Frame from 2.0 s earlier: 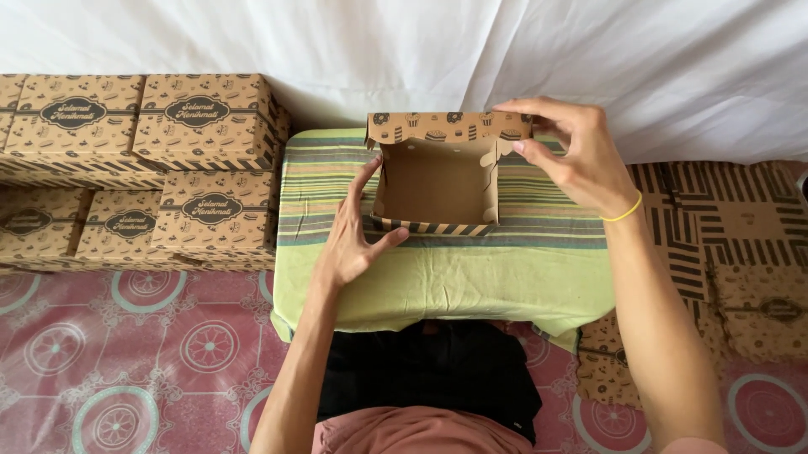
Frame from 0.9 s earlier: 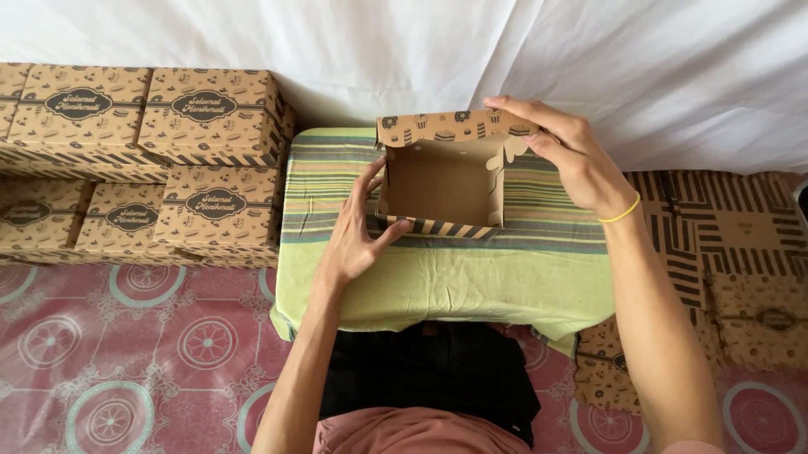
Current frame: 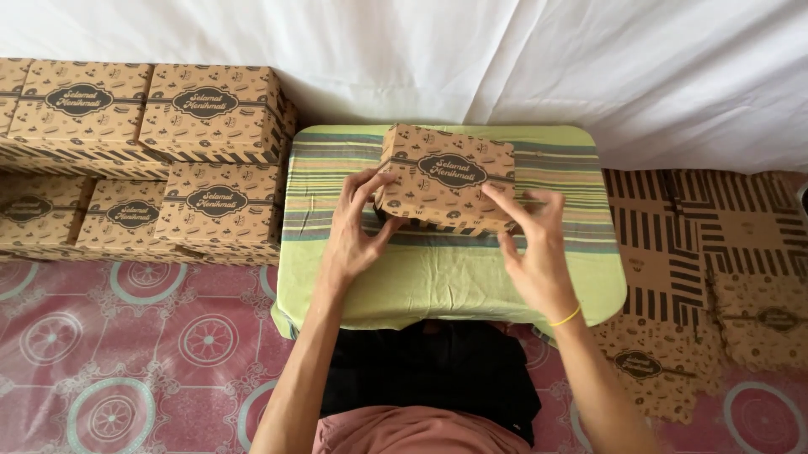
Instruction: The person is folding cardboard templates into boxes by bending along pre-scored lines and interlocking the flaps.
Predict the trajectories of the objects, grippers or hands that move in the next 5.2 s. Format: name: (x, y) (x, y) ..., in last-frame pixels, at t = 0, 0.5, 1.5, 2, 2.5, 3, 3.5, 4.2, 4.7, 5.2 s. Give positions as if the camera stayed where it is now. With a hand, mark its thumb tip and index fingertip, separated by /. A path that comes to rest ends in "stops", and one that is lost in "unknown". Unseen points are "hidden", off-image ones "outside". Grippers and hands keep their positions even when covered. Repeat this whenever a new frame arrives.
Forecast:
assembled printed cardboard box: (447, 178) (440, 176) (440, 177) (448, 180) (439, 185) (438, 184) (227, 179) (87, 214) (100, 202) (100, 202)
left hand: (406, 217)/(396, 172) (400, 216)/(387, 174) (452, 209)/(428, 178) (468, 162)/(464, 126) (407, 188)/(381, 175) (415, 218)/(384, 179) (165, 226)/(120, 207) (19, 253)/(8, 245) (35, 251)/outside (235, 249)/(185, 228)
right hand: (507, 236)/(487, 188) (473, 227)/(476, 182) (481, 204)/(483, 161) (486, 203)/(496, 156) (480, 205)/(493, 159) (454, 231)/(495, 161) (457, 234)/(481, 176) (457, 234)/(452, 212) (458, 231)/(453, 212) (453, 224)/(452, 211)

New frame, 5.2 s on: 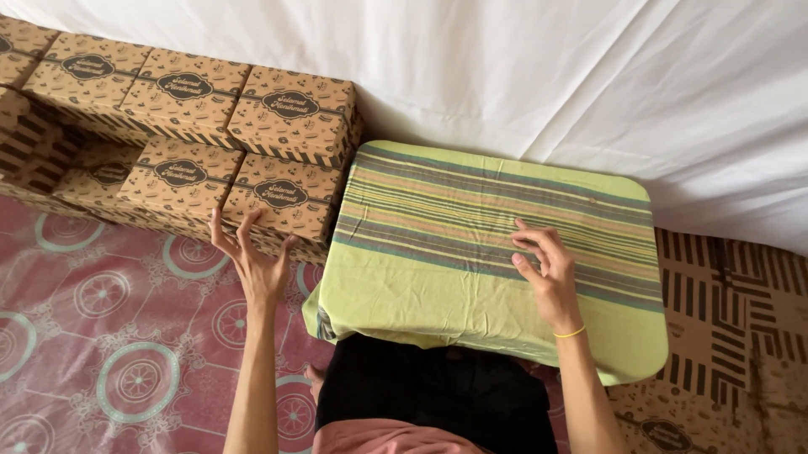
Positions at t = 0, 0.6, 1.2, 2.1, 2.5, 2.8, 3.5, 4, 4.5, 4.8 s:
scalloped cardboard box template: (688, 366) (688, 366) (688, 366) (707, 371) (773, 322) outside (740, 285) (488, 265) (490, 276) (491, 286)
left hand: (300, 238)/(260, 211) (376, 216)/(375, 182) (424, 228)/(418, 198) (426, 227)/(419, 199) (428, 230)/(419, 201) (429, 231)/(418, 201) (423, 229)/(415, 202) (409, 230)/(421, 188) (416, 218)/(424, 179) (459, 232)/(460, 189)
right hand: (510, 253)/(510, 241) (511, 249)/(511, 233) (679, 272)/(688, 265) (662, 330)/(654, 341) (776, 355)/(776, 354) outside outside/(802, 385) (588, 259)/(584, 261) (570, 255)/(572, 236) (554, 253)/(557, 221)

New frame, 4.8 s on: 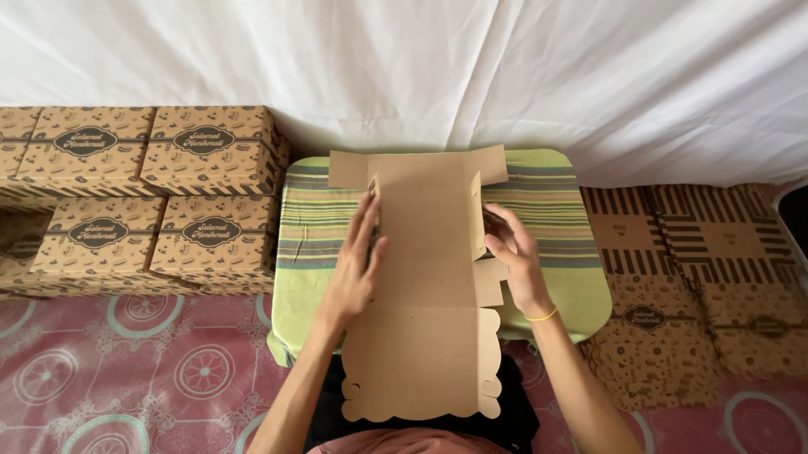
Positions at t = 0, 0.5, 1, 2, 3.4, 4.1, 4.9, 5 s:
left hand: (387, 236)/(381, 193) (427, 258)/(415, 216) (417, 258)/(414, 216) (348, 198)/(333, 162) (366, 202)/(365, 144) (373, 183)/(370, 163) (377, 177)/(379, 155) (390, 179)/(394, 152)
right hand: (482, 236)/(481, 205) (427, 255)/(431, 211) (416, 260)/(415, 215) (487, 205)/(509, 162) (495, 209)/(488, 166) (480, 204)/(488, 164) (482, 196)/(477, 171) (482, 196)/(476, 172)

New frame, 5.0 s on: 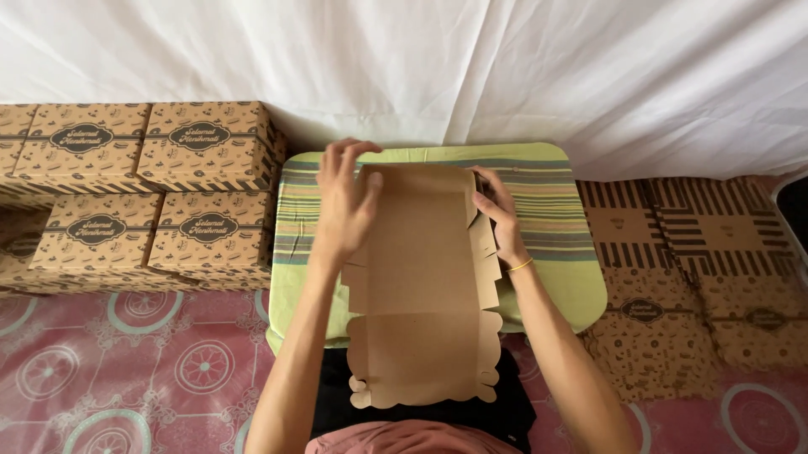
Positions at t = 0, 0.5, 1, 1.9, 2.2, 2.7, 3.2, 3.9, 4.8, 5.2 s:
left hand: (382, 179)/(386, 152) (474, 183)/(478, 167) (475, 190)/(478, 171) (476, 188)/(479, 171) (480, 200)/(481, 172) (483, 204)/(482, 171) (483, 201)/(482, 175) (470, 194)/(476, 173) (476, 199)/(484, 172) (479, 199)/(484, 172)
right hand: (476, 194)/(470, 171) (480, 193)/(474, 172) (493, 193)/(492, 171) (482, 195)/(493, 172) (486, 194)/(492, 173) (487, 192)/(492, 179) (484, 194)/(485, 183) (472, 195)/(479, 183) (479, 197)/(482, 184) (480, 195)/(484, 184)

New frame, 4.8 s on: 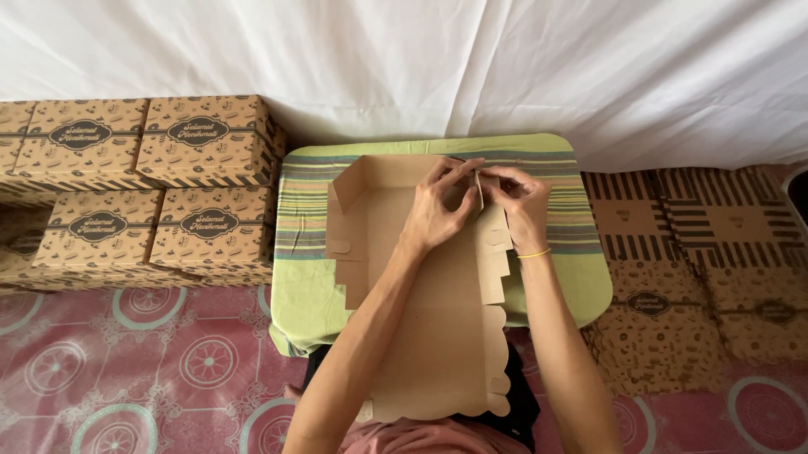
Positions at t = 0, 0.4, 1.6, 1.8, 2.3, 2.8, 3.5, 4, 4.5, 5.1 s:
left hand: (476, 191)/(484, 164) (480, 191)/(484, 163) (481, 195)/(468, 140) (480, 195)/(473, 144) (473, 196)/(480, 152) (462, 177)/(463, 169) (469, 181)/(473, 185) (468, 180)/(471, 185) stops

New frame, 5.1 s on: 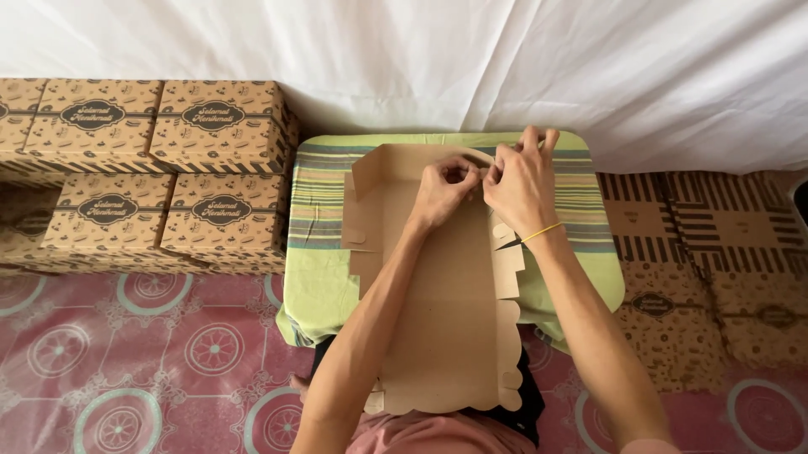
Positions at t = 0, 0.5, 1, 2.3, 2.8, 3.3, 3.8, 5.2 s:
left hand: (476, 178)/(478, 181) (476, 178)/(478, 184) (479, 174)/(483, 182) (392, 181)/(367, 155) (390, 188)/(358, 142) (369, 179)/(347, 134) (384, 174)/(366, 143) (382, 173)/(372, 149)
right hand: (494, 174)/(511, 172) (491, 172)/(496, 153) (491, 169)/(488, 151) (489, 172)/(487, 154) (399, 190)/(385, 151) (407, 183)/(381, 165) (400, 183)/(381, 167) (387, 193)/(380, 171)

